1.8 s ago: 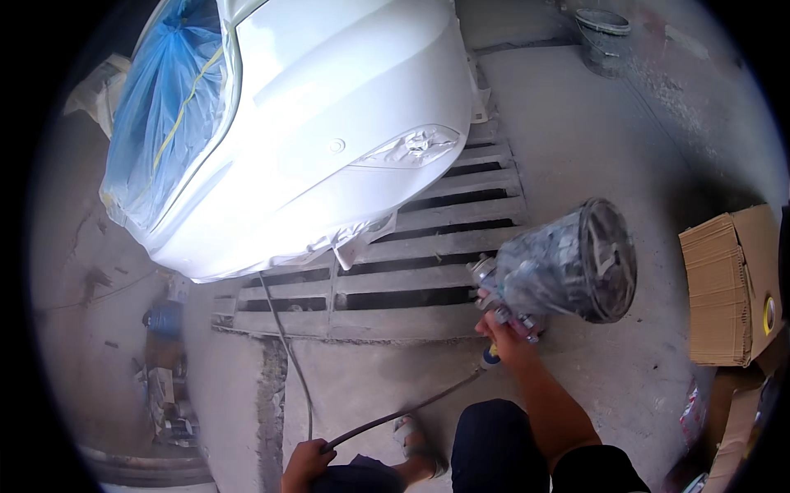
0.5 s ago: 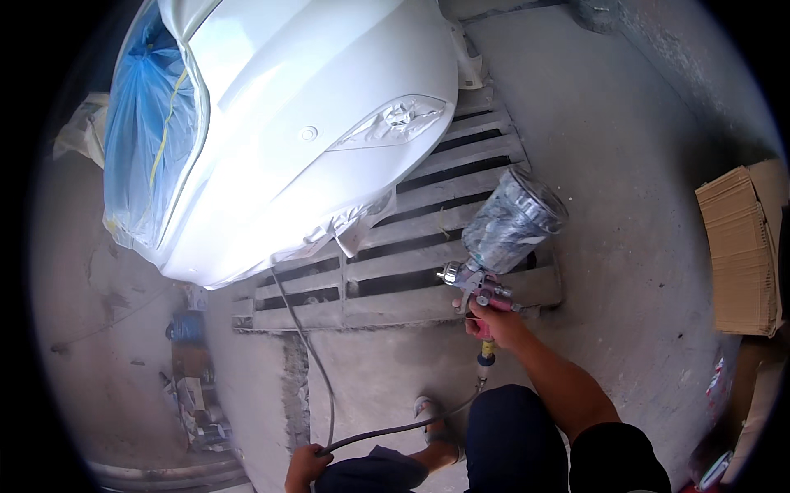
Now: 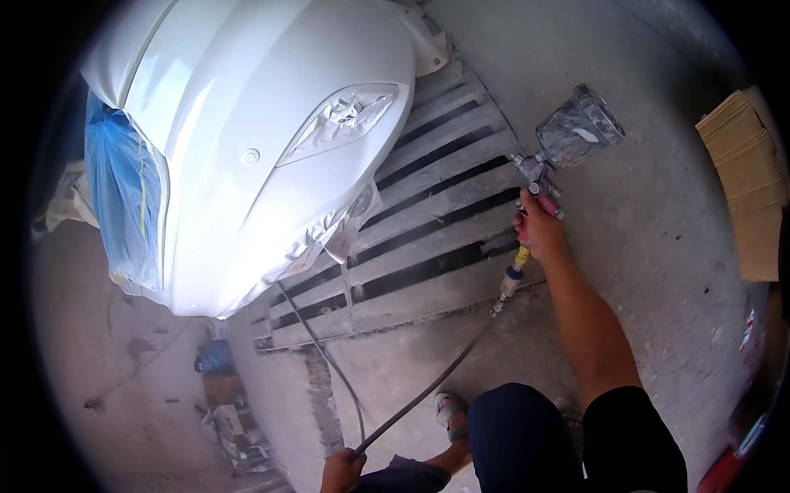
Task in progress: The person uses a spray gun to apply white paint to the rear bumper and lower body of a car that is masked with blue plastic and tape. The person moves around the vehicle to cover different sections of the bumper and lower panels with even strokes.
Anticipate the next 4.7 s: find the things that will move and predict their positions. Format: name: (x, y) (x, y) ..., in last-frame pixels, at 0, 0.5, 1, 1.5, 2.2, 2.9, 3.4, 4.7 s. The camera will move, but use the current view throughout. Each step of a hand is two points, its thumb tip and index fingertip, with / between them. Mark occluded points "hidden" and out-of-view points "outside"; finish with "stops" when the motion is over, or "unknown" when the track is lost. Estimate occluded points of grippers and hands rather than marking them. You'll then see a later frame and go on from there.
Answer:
paint spray gun with cup: (546, 166) (482, 211) (541, 196) (563, 141) (468, 223) (617, 35) hidden hidden
dark air hose: (373, 436) (369, 445) (366, 442) (352, 438) outside outside outside hidden
left hand: (366, 458)/(357, 462) (353, 468)/(343, 471) (363, 461)/(354, 463) (364, 445)/(358, 447) outside outside outside (684, 415)/(660, 425)
right hand: (522, 193)/(521, 205) (470, 246)/(472, 256) (517, 236)/(508, 229) (531, 213)/(526, 214) (462, 313)/(472, 312) (625, 144)/(623, 161) unknown

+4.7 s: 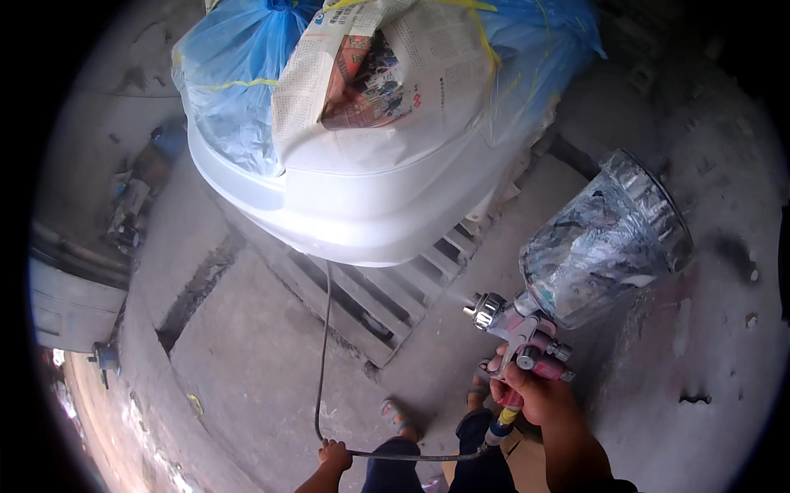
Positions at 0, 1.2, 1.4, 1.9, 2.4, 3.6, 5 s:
paint spray gun with cup: (543, 302) (642, 218) (599, 262) (587, 223) (610, 180) (561, 277) (523, 290)
dark air hose: (364, 455) (445, 408) (433, 420) (449, 399) (484, 353) (432, 416) (408, 420)
left hand: (348, 453)/(341, 448) (416, 430)/(403, 428) (404, 441)/(391, 437) (410, 430)/(396, 429) (453, 390)/(440, 391) (411, 440)/(399, 439) (383, 442)/(374, 443)
right hand: (505, 370)/(502, 357) (626, 245)/(614, 244) (576, 293)/(570, 286) (575, 254)/(569, 253) (596, 195)/(594, 203) (536, 296)/(535, 297) (503, 308)/(502, 311)

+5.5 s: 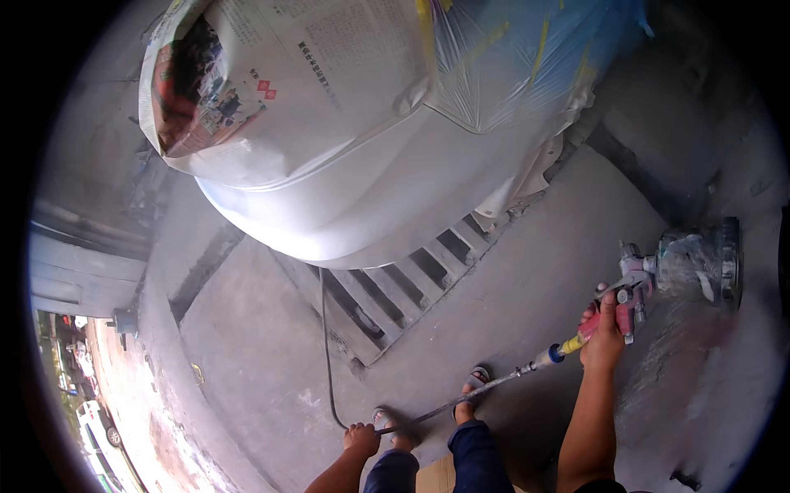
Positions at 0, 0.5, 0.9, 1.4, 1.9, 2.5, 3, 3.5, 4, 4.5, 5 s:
paint spray gun with cup: (652, 271) (495, 405) (562, 378) (486, 370) (625, 243) (481, 386) (602, 257) (522, 327) (570, 272) (518, 311) (549, 277)
dark air hose: (386, 431) (354, 462) (364, 453) (358, 446) (434, 386) (379, 433) (430, 385) (400, 417) (411, 401) (390, 409) (398, 399)
left hand: (378, 436)/(370, 433) (342, 454)/(339, 450) (361, 450)/(355, 446) (333, 445)/(326, 441) (416, 405)/(406, 404) (359, 447)/(351, 445) (413, 402)/(404, 403) (382, 435)/(373, 435) (395, 419)/(385, 421) (374, 424)/(365, 427) (377, 417)/(369, 419)
right hand: (611, 294)/(604, 291) (465, 454)/(459, 447) (522, 408)/(523, 394) (461, 401)/(449, 390) (598, 259)/(593, 261) (454, 381)/(456, 376) (576, 272)/(570, 272) (483, 341)/(484, 339) (541, 289)/(539, 291) (486, 326)/(487, 327) (523, 294)/(522, 297)

